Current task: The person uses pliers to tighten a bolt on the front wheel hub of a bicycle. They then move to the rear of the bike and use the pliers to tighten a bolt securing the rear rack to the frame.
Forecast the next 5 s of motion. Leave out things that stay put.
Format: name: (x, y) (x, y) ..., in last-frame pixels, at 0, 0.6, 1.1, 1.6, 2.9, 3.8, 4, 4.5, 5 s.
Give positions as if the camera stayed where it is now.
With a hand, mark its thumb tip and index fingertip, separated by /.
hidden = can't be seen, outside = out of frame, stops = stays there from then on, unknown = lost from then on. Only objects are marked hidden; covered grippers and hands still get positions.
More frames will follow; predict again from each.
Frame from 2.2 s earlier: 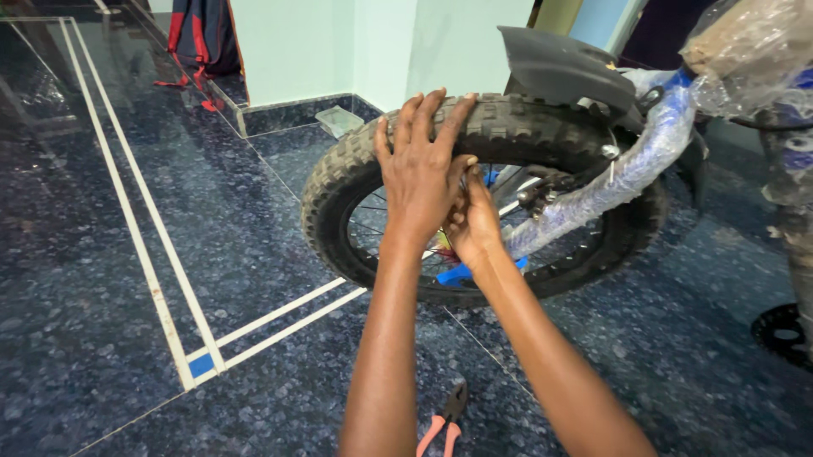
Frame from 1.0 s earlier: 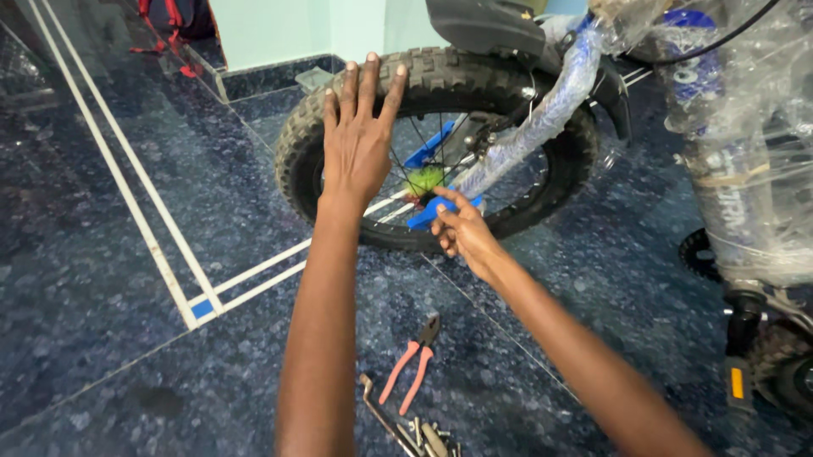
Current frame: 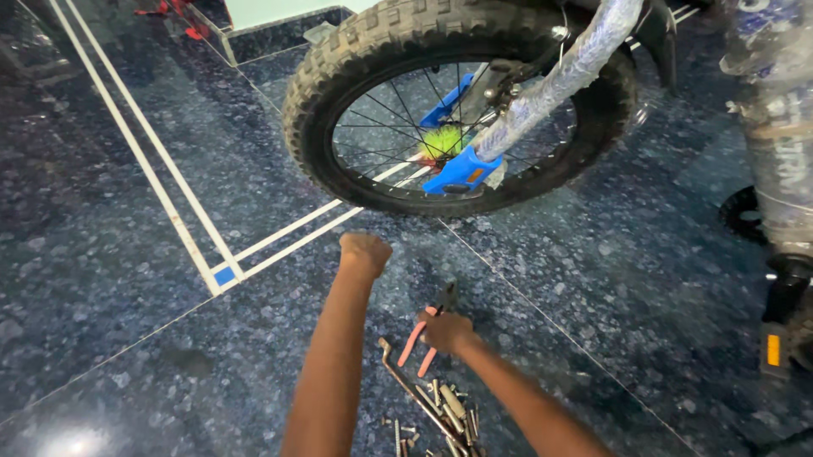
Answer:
pink-handled pliers: (429, 324) (441, 311) (454, 289) (525, 242) outside outside outside outside outside
left hand: (375, 260)/(377, 259) (390, 287)/(398, 281) (420, 286)/(422, 275) (515, 269)/(510, 253) outside outside outside outside outside
right hand: (424, 338)/(422, 322) (439, 322)/(459, 295) (460, 285)/(462, 289) (543, 250)/(538, 251) outside outside outside outside outside

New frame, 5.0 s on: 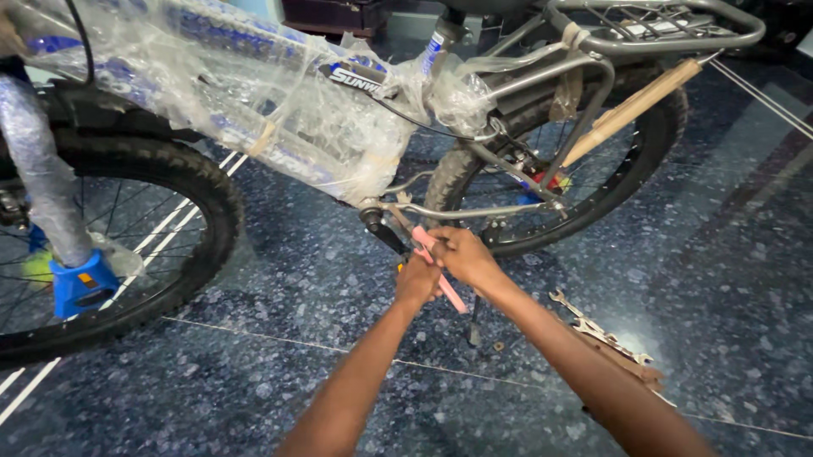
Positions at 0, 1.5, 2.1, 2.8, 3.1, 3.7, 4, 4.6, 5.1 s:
pink-handled pliers: (423, 246) (411, 238) (524, 219) (524, 207) (521, 208) (516, 208) (514, 210) stops
left hand: (441, 262)/(437, 269) (434, 234)/(433, 255) (517, 239)/(515, 216) (519, 229)/(508, 206) (516, 230)/(504, 208) (519, 229)/(502, 209) (507, 225)/(497, 206) (514, 190)/(508, 200) (499, 193)/(479, 200)
right hand: (433, 247)/(429, 238) (424, 268)/(429, 259) (534, 232)/(526, 248) (547, 229)/(532, 236) (543, 227)/(529, 237) (537, 224)/(523, 230) (525, 226)/(523, 215) (529, 213)/(519, 201) (507, 241)/(517, 194)

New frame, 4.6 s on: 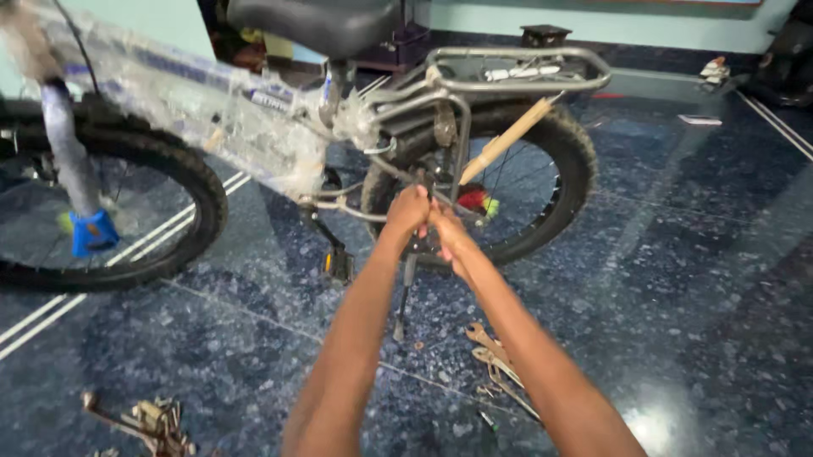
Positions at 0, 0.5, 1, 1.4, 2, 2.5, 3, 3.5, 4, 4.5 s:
pink-handled pliers: (426, 209) (425, 207) (431, 212) (434, 212) (433, 215) (428, 217) (431, 219) (438, 217) stops
left hand: (426, 190)/(426, 200) (419, 194)/(408, 200) (438, 209)/(443, 212) (440, 211)/(446, 217) (433, 218)/(443, 227) (411, 203)/(405, 200) (404, 182)/(401, 182) (408, 177)/(407, 175) stops
right hand: (429, 209)/(435, 202) (409, 231)/(431, 195) (416, 250)/(441, 212) (412, 249)/(434, 217) (415, 250)/(434, 220) (419, 254)/(431, 212) (425, 254)/(436, 222) (430, 243)/(431, 230) (436, 239)/(436, 226) (422, 228)/(430, 224)

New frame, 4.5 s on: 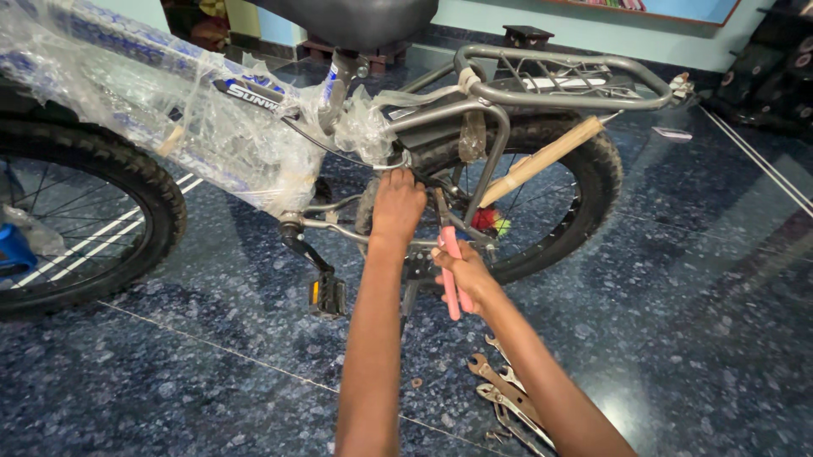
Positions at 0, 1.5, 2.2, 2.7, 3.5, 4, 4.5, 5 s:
left hand: (416, 194)/(413, 188) (417, 197)/(416, 190) (424, 210)/(429, 191) (442, 230)/(448, 238) (441, 227)/(443, 238) (451, 230)/(452, 223) (458, 230)/(464, 223) (454, 226)/(464, 224)
right hand: (434, 254)/(440, 247) (457, 261)/(443, 242) (452, 253)/(448, 242) (455, 246)/(439, 241) (454, 252)/(441, 246) (460, 237)/(453, 249) (469, 239)/(475, 260) (470, 242)/(482, 251)

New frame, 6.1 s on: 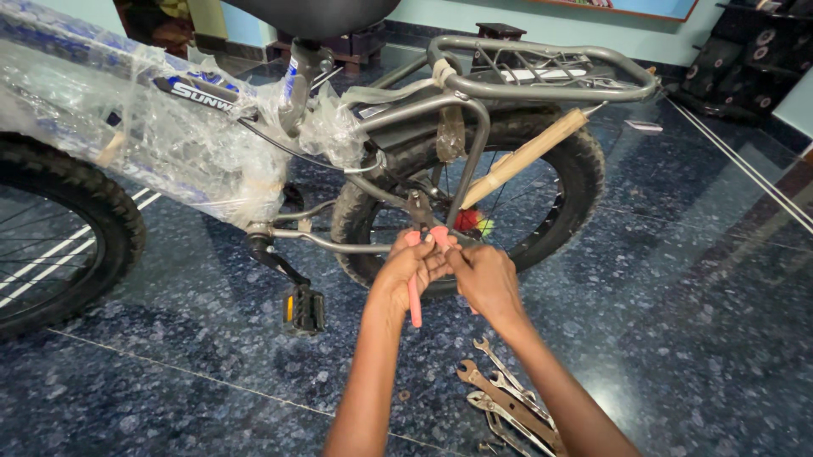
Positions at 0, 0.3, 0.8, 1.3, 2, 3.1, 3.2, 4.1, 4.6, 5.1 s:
left hand: (431, 235)/(439, 231) (412, 234)/(439, 231) (420, 233)/(435, 230) (434, 238)/(434, 232) (428, 226)/(442, 231) (438, 233)/(428, 224) (438, 235)/(426, 224) (435, 239)/(435, 230) (428, 241)/(446, 228) (430, 227)/(439, 228)
right hand: (451, 248)/(456, 274) (448, 278)/(454, 293) (450, 269)/(445, 274) (453, 270)/(448, 284) (458, 260)/(445, 272) (436, 276)/(445, 266) (432, 293)/(449, 251) (427, 282)/(445, 240) (453, 266)/(463, 238) (442, 267)/(455, 233)

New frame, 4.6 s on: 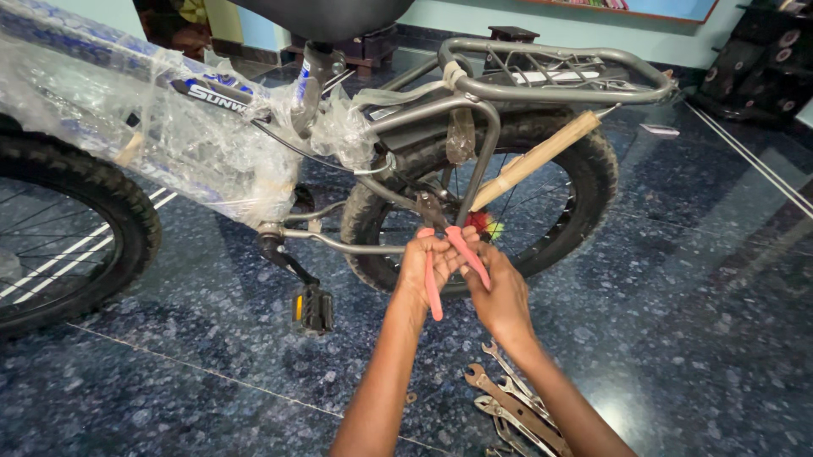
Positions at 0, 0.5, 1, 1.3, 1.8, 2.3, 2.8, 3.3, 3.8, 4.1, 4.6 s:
left hand: (442, 244)/(461, 231) (445, 229)/(454, 231) (454, 236)/(453, 232) (459, 240)/(450, 230) (449, 243)/(416, 227) (454, 263)/(437, 268) (413, 263)/(398, 252) (429, 243)/(415, 252) (438, 232)/(431, 247) (439, 234)/(436, 250) (430, 234)/(430, 252)
right hand: (468, 270)/(478, 242) (456, 270)/(470, 236) (433, 314)/(461, 254) (437, 313)/(461, 246) (435, 304)/(433, 274) (435, 281)/(441, 273) (416, 289)/(443, 271) (419, 299)/(453, 278) (474, 262)/(478, 264) stops

